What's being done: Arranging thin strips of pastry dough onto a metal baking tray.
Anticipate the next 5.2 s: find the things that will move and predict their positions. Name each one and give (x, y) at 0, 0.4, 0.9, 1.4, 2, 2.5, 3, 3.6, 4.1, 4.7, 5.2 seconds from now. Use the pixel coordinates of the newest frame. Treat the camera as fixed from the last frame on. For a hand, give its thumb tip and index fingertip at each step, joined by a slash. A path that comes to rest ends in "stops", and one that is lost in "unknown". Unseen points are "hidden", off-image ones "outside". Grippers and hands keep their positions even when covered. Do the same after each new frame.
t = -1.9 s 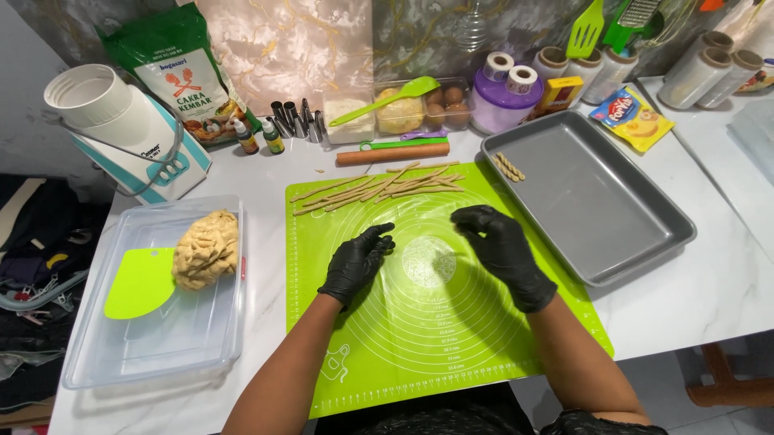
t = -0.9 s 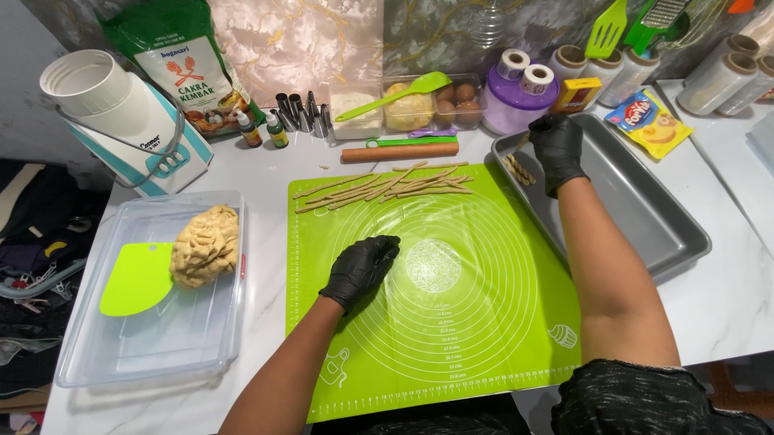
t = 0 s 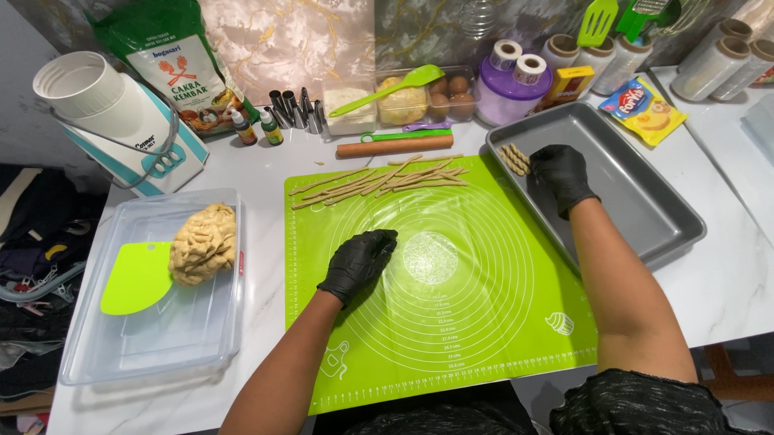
thin pastry dough strip: hidden hidden hidden (418, 183) (426, 250) (434, 306) (439, 305) (415, 257) (417, 250) (428, 317) (423, 305)
left hand: (392, 249)/(395, 240) (392, 249)/(395, 240) (391, 249)/(395, 240) (385, 239)/(388, 213) (398, 265)/(394, 258) (390, 327)/(389, 317) (443, 370)/(439, 319) (422, 265)/(411, 226) (375, 268)/(378, 259) (385, 332)/(394, 309) (437, 352)/(426, 296)
right hand: (529, 165)/(531, 157) (532, 153)/(538, 146) (461, 191)/(464, 181) (436, 183)/(441, 181) (460, 242)/(464, 235) (473, 306)/(477, 301) (434, 358)/(428, 318) (418, 263)/(413, 228) (453, 248)/(453, 239) (470, 319)/(457, 292) (426, 343)/(420, 293)

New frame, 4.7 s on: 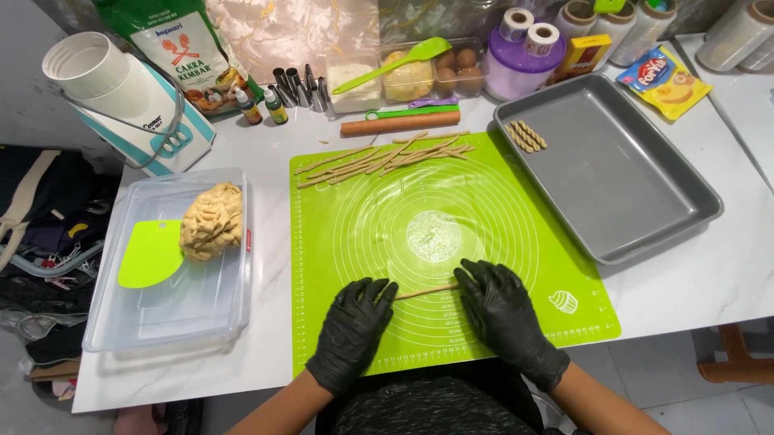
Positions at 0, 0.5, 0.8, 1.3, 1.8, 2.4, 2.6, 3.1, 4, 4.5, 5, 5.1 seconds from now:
thin pastry dough strip: (427, 291) (422, 279) (412, 250) (419, 236) (422, 239) (429, 244) (427, 255) (416, 272) (409, 263) (412, 258) (410, 248) (412, 248)
left hand: (384, 305)/(393, 283) (434, 324)/(425, 270) (411, 259)/(414, 224) (381, 252)/(380, 228) (378, 279)/(376, 276) (416, 352)/(418, 296) (436, 379)/(442, 319) (451, 387)/(465, 333) (420, 229)/(432, 204) (373, 228)/(389, 210) (382, 216)/(383, 211) (385, 217)/(387, 213)
right hand: (469, 293)/(456, 267) (424, 316)/(419, 268) (417, 250)/(410, 214) (455, 222)/(450, 203) (462, 208)/(463, 202) (431, 192)/(429, 162) (403, 186)/(404, 154) (336, 211)/(323, 173) (404, 361)/(374, 320) (461, 339)/(439, 313) (449, 298)/(440, 299) (441, 289)/(435, 284)

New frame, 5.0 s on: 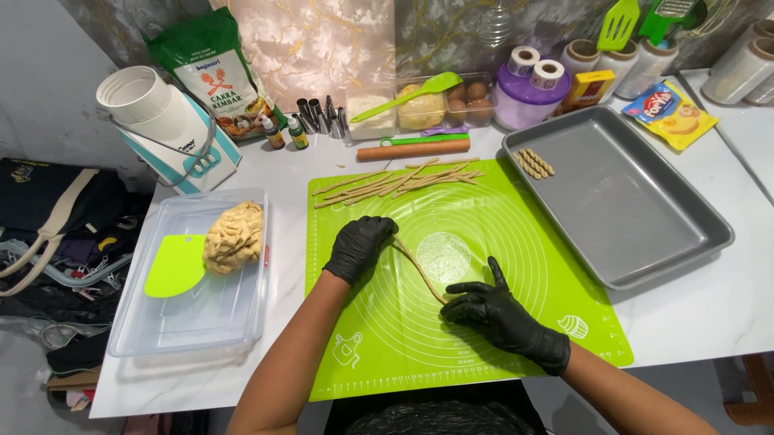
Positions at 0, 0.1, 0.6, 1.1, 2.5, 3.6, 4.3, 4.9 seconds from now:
thin pastry dough strip: (418, 268) (420, 268) (422, 246) (405, 228) (410, 226) (410, 225) (411, 228) (465, 221)
left hand: (392, 237)/(393, 232) (395, 238)/(397, 234) (416, 232)/(419, 218) (390, 214)/(390, 204) (391, 225)/(393, 213) (395, 224)/(397, 216) (399, 236)/(400, 224) (415, 256)/(414, 226)
right hand: (455, 318)/(446, 319) (448, 309)/(442, 304) (415, 234)/(421, 213) (419, 230)/(411, 231) (424, 232)/(427, 215) (429, 222)/(430, 214) (429, 230)/(430, 218) (484, 215)/(476, 207)

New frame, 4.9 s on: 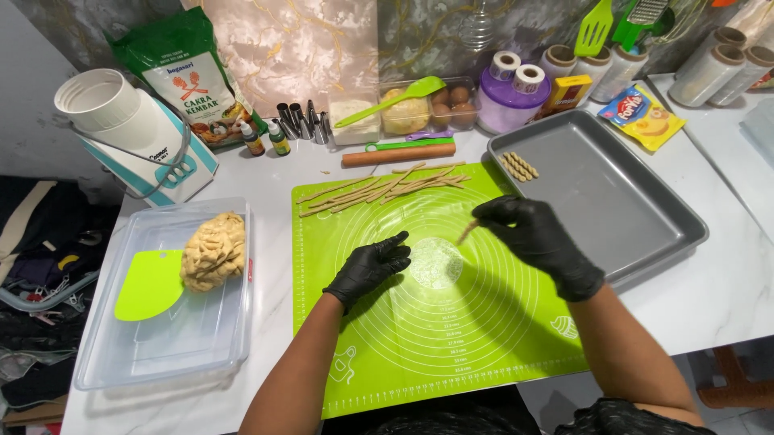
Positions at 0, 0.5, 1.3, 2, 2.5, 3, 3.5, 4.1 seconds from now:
thin pastry dough strip: (468, 231) (536, 131) (529, 161) stops
thin pastry dough strip: hidden hidden hidden hidden (410, 184) (391, 187) (399, 246) (426, 301)
left hand: (411, 266)/(408, 235) (412, 270)/(409, 243) (410, 267)/(410, 244) (409, 265)/(408, 242) (409, 268)/(409, 244) (372, 226)/(366, 202) (388, 256)/(395, 249) (387, 311)/(389, 306)
right hand: (482, 223)/(474, 215) (542, 121)/(542, 116) (541, 166)/(540, 159) (456, 188)/(462, 181) (430, 183)/(429, 178) (392, 177)/(391, 171) (420, 236)/(414, 224) (465, 302)/(456, 295)

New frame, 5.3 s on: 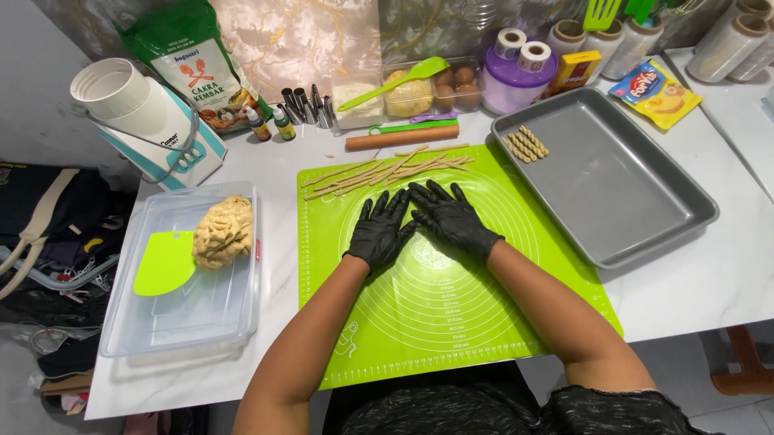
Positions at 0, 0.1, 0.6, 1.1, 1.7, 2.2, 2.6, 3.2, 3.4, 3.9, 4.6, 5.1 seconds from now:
thin pastry dough strip: (414, 227) (422, 228) (422, 245) (436, 288) (423, 250) (420, 248) (430, 255) (431, 262) (429, 265) (422, 269) (421, 263) (420, 257)
left hand: (416, 225)/(408, 197) (408, 222)/(407, 199) (384, 254)/(381, 247) (436, 331)/(438, 289) (418, 266)/(419, 234) (371, 264)/(370, 259) (398, 300)/(392, 295) (440, 373)/(438, 317) (455, 375)/(456, 322) (431, 392)/(449, 333) (422, 229)/(430, 199) (388, 244)/(396, 223)
right hand: (412, 220)/(404, 196) (428, 201)/(410, 193) (460, 238)/(461, 232) (441, 316)/(434, 280) (423, 266)/(421, 223) (466, 238)/(464, 230) (456, 221)/(454, 214) (414, 201)/(411, 171) (382, 203)/(377, 171) (363, 196)/(354, 165) (428, 351)/(401, 310) (459, 333)/(439, 308)

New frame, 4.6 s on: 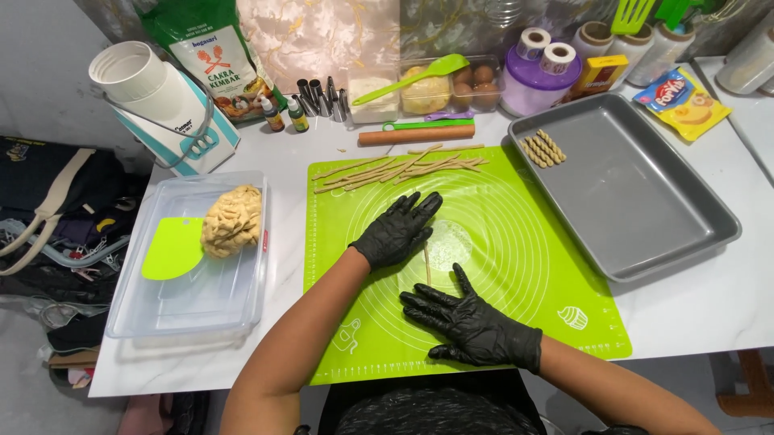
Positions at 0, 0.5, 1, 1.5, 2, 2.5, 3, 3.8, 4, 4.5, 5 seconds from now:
thin pastry dough strip: (427, 266) (426, 259) (422, 250) (412, 246) (402, 228) (397, 218) (395, 224) (402, 217) stops
left hand: (430, 231)/(440, 201) (394, 243)/(404, 223) (399, 228)/(404, 219) (402, 228)/(409, 217) (393, 212)/(399, 204) (377, 204)/(384, 194) (377, 206)/(384, 207) (385, 209)/(388, 206) (385, 210)/(389, 215) (385, 211)/(386, 213) (390, 217)/(391, 208)
right hand: (428, 355)/(403, 313) (462, 340)/(443, 313) (447, 305)/(446, 304) (408, 225)/(410, 217) (410, 217)/(387, 225) (411, 226)/(416, 213) (410, 228)/(408, 219) (418, 220)/(419, 209) (416, 222)/(417, 206) (418, 225)/(419, 205) (419, 227)/(422, 212)

